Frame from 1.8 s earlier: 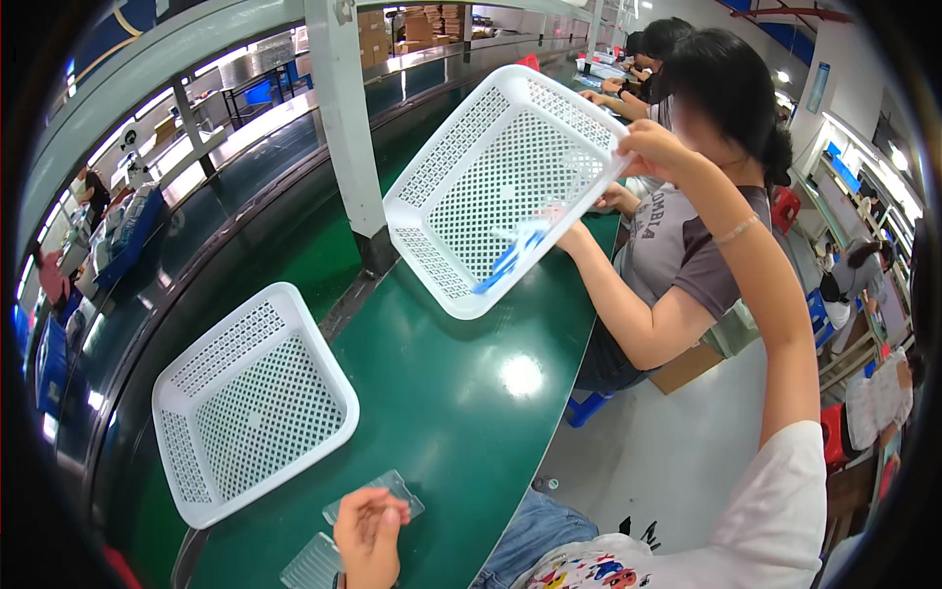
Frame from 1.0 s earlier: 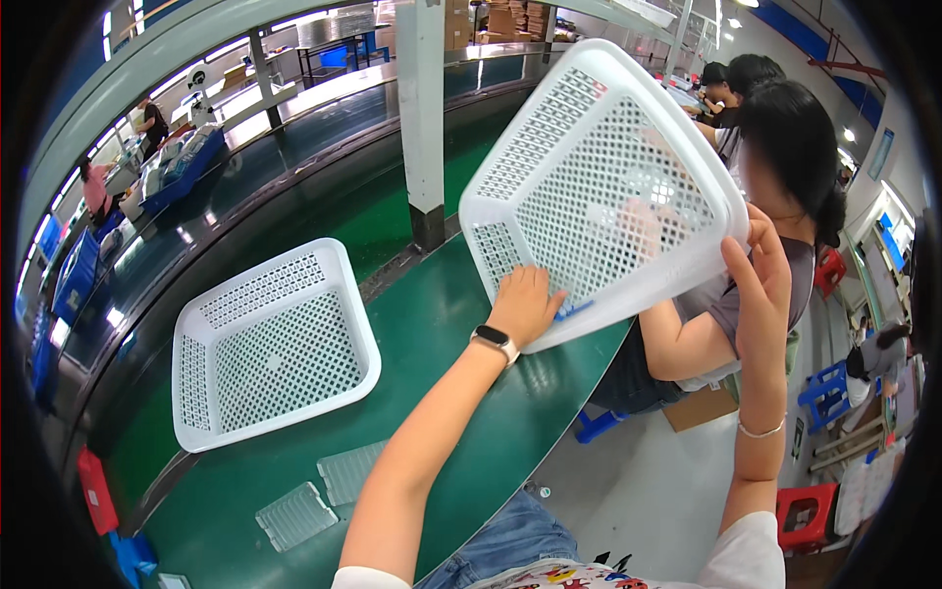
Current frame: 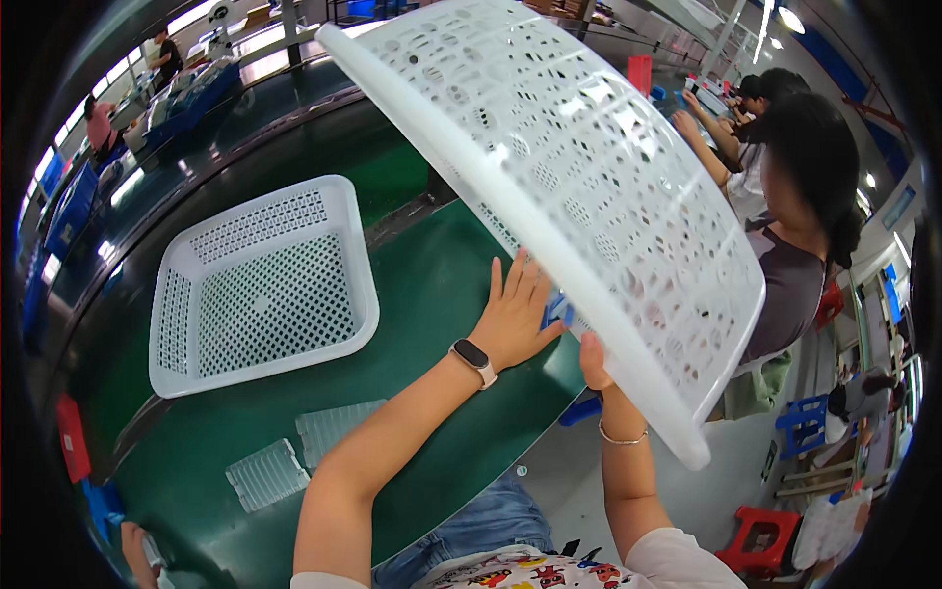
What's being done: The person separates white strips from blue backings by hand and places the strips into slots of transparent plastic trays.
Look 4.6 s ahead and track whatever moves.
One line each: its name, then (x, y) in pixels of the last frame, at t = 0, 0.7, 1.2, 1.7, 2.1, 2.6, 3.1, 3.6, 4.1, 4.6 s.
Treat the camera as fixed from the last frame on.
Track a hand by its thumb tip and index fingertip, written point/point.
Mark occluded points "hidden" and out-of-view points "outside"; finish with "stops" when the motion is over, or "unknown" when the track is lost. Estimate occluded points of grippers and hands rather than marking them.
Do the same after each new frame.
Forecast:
white perforated plastic basket: (567, 199) (614, 165) (569, 134) (472, 124) (498, 137) stops
bunch of blue and white strips: (558, 309) (536, 338) (536, 340) (517, 334) (542, 321) (561, 319) (455, 392) (423, 454) (499, 493) (503, 530)
left hand: (566, 321)/(555, 265) (555, 370)/(552, 311) (547, 360)/(541, 320) (553, 380)/(530, 292) (550, 349)/(551, 325) (547, 340)/(537, 336) (476, 413)/(433, 358) (360, 486)/(342, 458) (498, 461)/(508, 463) (493, 499)/(524, 486)
right hand: (596, 335)/(648, 288) (658, 208)/(675, 194) (630, 100)/(614, 107) (549, 116)/(535, 120) (527, 186)/(519, 190) (587, 330)/(592, 309) (458, 407)/(449, 360) (441, 472)/(416, 445) (485, 503)/(462, 492) (502, 541)/(478, 543)

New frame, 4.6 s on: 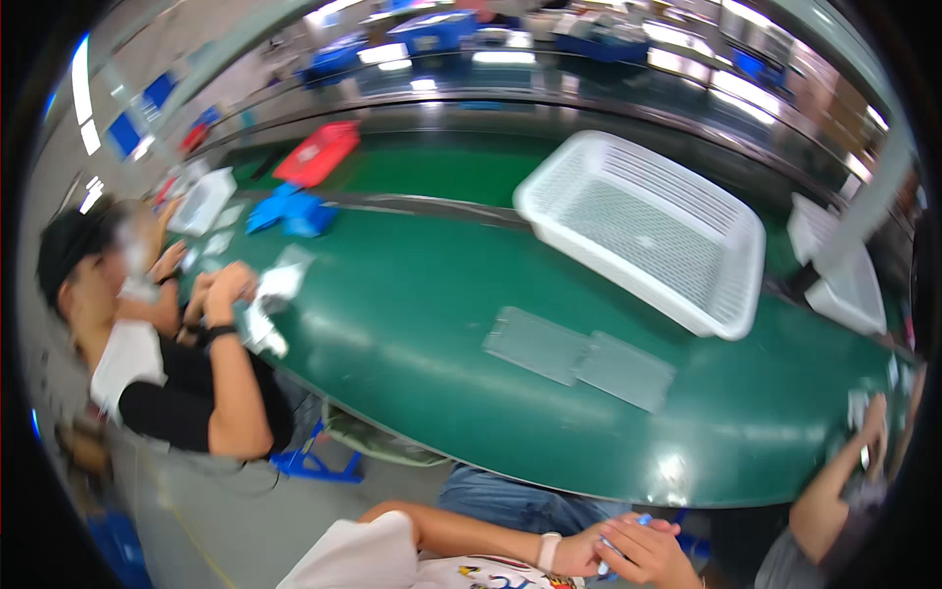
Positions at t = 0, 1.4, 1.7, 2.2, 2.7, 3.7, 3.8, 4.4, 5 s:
bunch of blue and white strips: (621, 545) (553, 385) (541, 397) (557, 403) (552, 410) (560, 418) (561, 420) (574, 442) (584, 433)
transparent slotted plastic tray: (626, 371) (626, 371) (626, 371) (626, 371) (616, 375) (609, 405) stops
left hand: (638, 518)/(665, 529) (526, 335)/(553, 358) (521, 347)/(542, 365) (558, 386)/(585, 393) (577, 396)/(592, 405) (592, 413)/(601, 433) (594, 416)/(602, 435) (604, 444)/(614, 469) (604, 435)/(619, 442)
right hand: (615, 551)/(606, 537) (651, 450)/(658, 427) (599, 511)/(604, 488) (668, 381)/(663, 367) (671, 383)/(665, 366) (641, 408)/(645, 377) (640, 409)/(643, 377) (620, 455)/(612, 434) (643, 403)/(650, 380)

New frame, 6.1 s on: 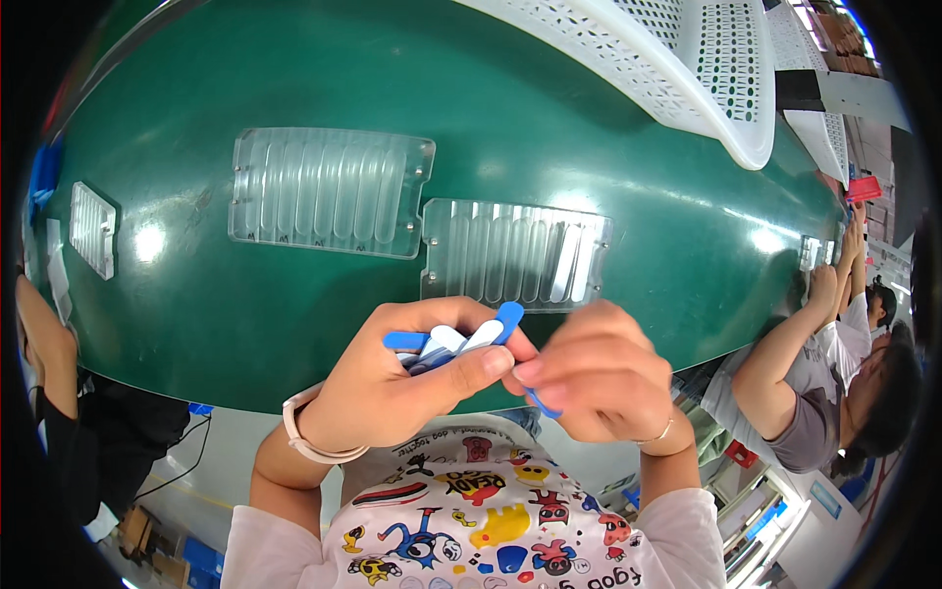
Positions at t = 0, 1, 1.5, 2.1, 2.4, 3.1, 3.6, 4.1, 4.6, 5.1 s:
bunch of blue and white strips: (449, 343) (436, 327) (435, 325) (443, 329) (426, 325) (464, 362) (418, 358) (440, 349) (417, 338) (419, 332)
left hand: (500, 353)/(518, 349) (479, 319)/(473, 287) (474, 316)/(465, 296) (485, 327)/(477, 323) (473, 312)/(472, 320) (506, 369)/(522, 370) (425, 334)/(491, 323) (492, 339)/(508, 336) (495, 349)/(465, 330) (505, 351)/(469, 332)
right hand: (536, 385)/(542, 385) (560, 279)/(555, 198) (632, 258)/(643, 229) (560, 324)/(576, 259) (559, 298)/(579, 279) (529, 339)/(539, 289) (538, 406)/(547, 427) (565, 267)/(565, 233) (550, 277)/(549, 204) (526, 276)/(518, 204)

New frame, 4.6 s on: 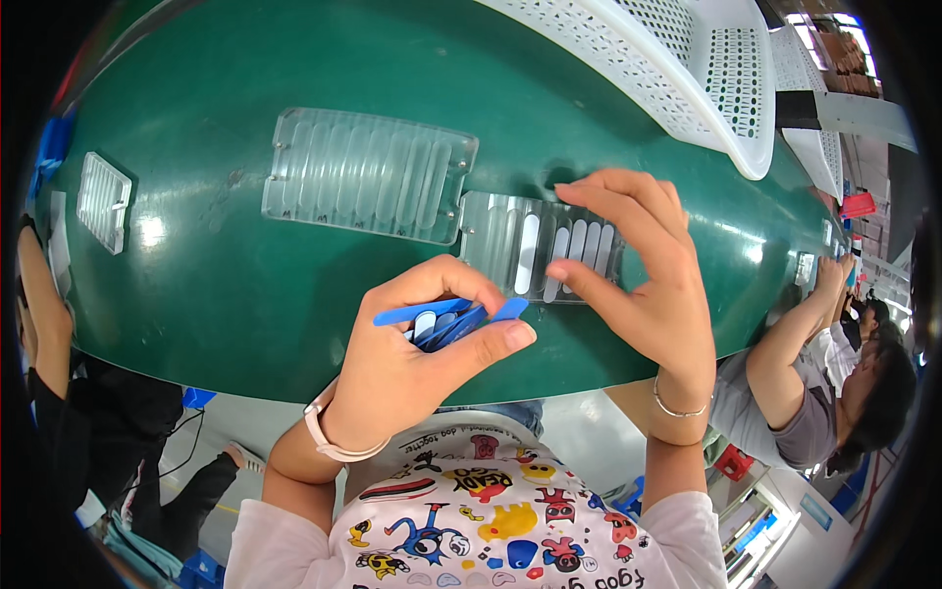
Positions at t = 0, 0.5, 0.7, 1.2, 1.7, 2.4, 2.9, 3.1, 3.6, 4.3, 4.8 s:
bunch of blue and white strips: (445, 322) (447, 317) (439, 316) (456, 325) (469, 335) (502, 392) (510, 402) (516, 403) (462, 361) (496, 303) (510, 260)
left hand: (520, 334)/(492, 317) (530, 336)/(495, 319) (522, 330)/(484, 314) (538, 359)/(503, 331) (491, 351)/(526, 345) (504, 415)/(544, 421) (490, 429)/(539, 419) (495, 430)/(543, 418) (413, 217)/(540, 281) (492, 304)/(520, 314) (514, 288)/(502, 235)
right hand: (568, 271)/(572, 202) (545, 270)/(542, 201) (552, 263)/(549, 200) (549, 323)/(539, 281) (564, 240)/(576, 214) (506, 370)/(467, 364) (522, 217)/(528, 195) (533, 229)/(530, 196) (555, 245)/(551, 198) (560, 291)/(551, 282) (619, 205)/(621, 194)

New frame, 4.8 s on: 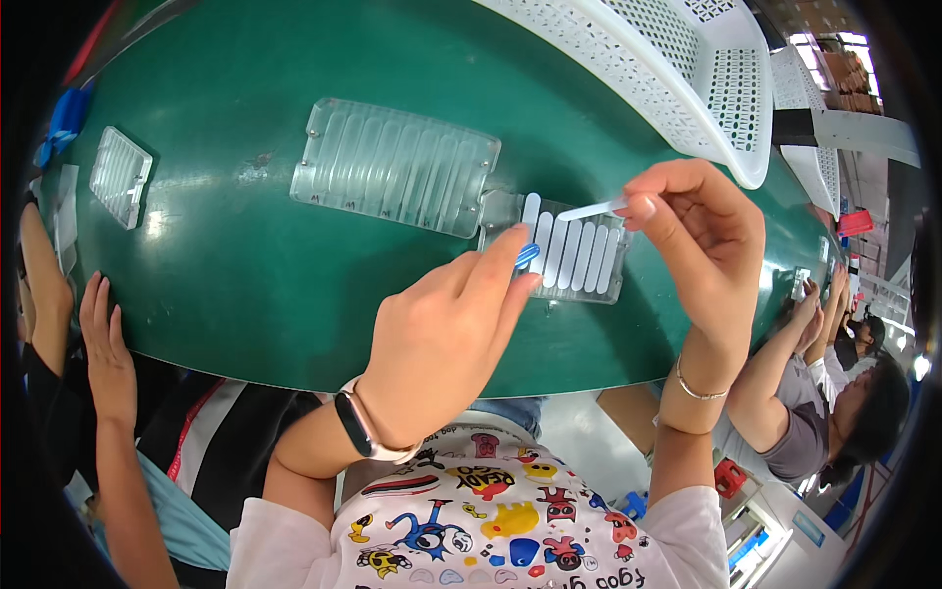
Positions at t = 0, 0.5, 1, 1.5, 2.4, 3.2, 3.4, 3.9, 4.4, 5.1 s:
bunch of blue and white strips: (524, 256) (443, 297) (248, 201) (306, 150) hidden (367, 320) (404, 345) (477, 350) (378, 365) (314, 329)
transparent slotted plastic tray: (553, 247) (553, 247) (552, 249) (544, 243) (353, 155) (263, 170) stops
transparent slotted plastic tray: (395, 166) (395, 166) (395, 166) (400, 166) (506, 276) (496, 273) stops
left hand: (526, 283)/(518, 233) (439, 311)/(437, 290) (258, 179)/(270, 179) (292, 155)/(299, 132) (441, 324)/(440, 296) (412, 297)/(422, 312) (475, 320)/(464, 318) (562, 336)/(567, 315) (375, 236)/(396, 248) (312, 220)/(324, 227)
right hand: (625, 207)/(627, 197) (527, 216)/(540, 206) (540, 243)/(549, 189) (524, 264)/(540, 177) (389, 220)/(327, 116) (384, 259)/(366, 260) (484, 326)/(465, 295) (602, 392)/(619, 405) (619, 290)/(628, 280) (533, 261)/(551, 234)

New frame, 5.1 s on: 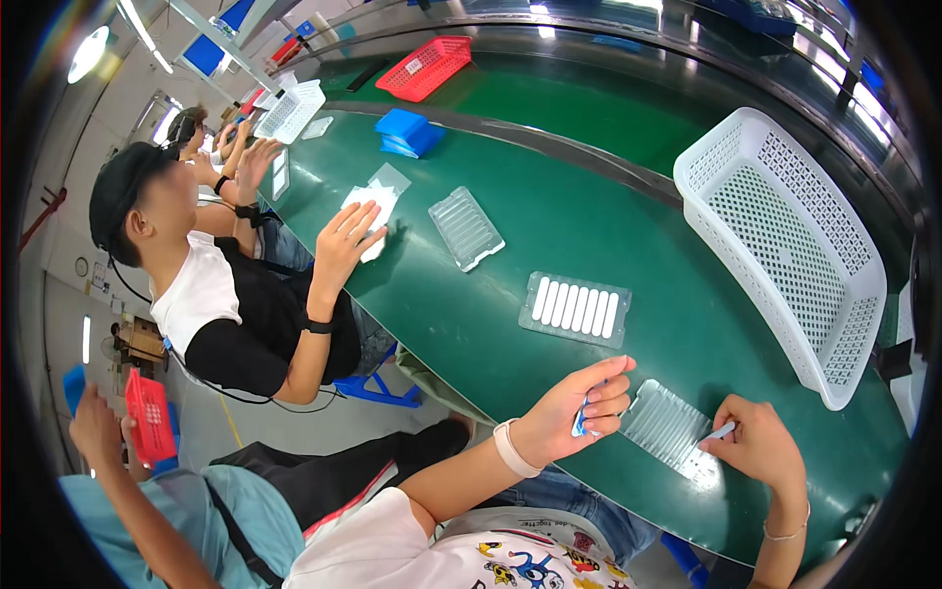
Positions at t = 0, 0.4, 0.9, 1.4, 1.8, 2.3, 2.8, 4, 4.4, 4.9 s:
bunch of blue and white strips: (580, 421) (575, 421) (623, 447) (628, 465) (657, 446) (612, 456) (612, 464) (664, 463) (656, 448) (621, 466)
left hand: (617, 362)/(627, 370) (604, 366)/(611, 378) (629, 375)/(679, 402) (650, 392)/(687, 432) (666, 433)/(662, 465) (644, 406)/(647, 452) (636, 430)/(668, 443) (659, 465)/(657, 486) (653, 452)/(643, 472) (658, 465)/(646, 495)
right hand: (710, 445)/(727, 432) (708, 453)/(734, 422) (693, 466)/(718, 443) (643, 458)/(661, 444) (686, 452)/(692, 443) (748, 444)/(755, 444) (729, 455)/(726, 451) (704, 458)/(708, 449) (697, 472)/(708, 462) (675, 482)/(685, 463)

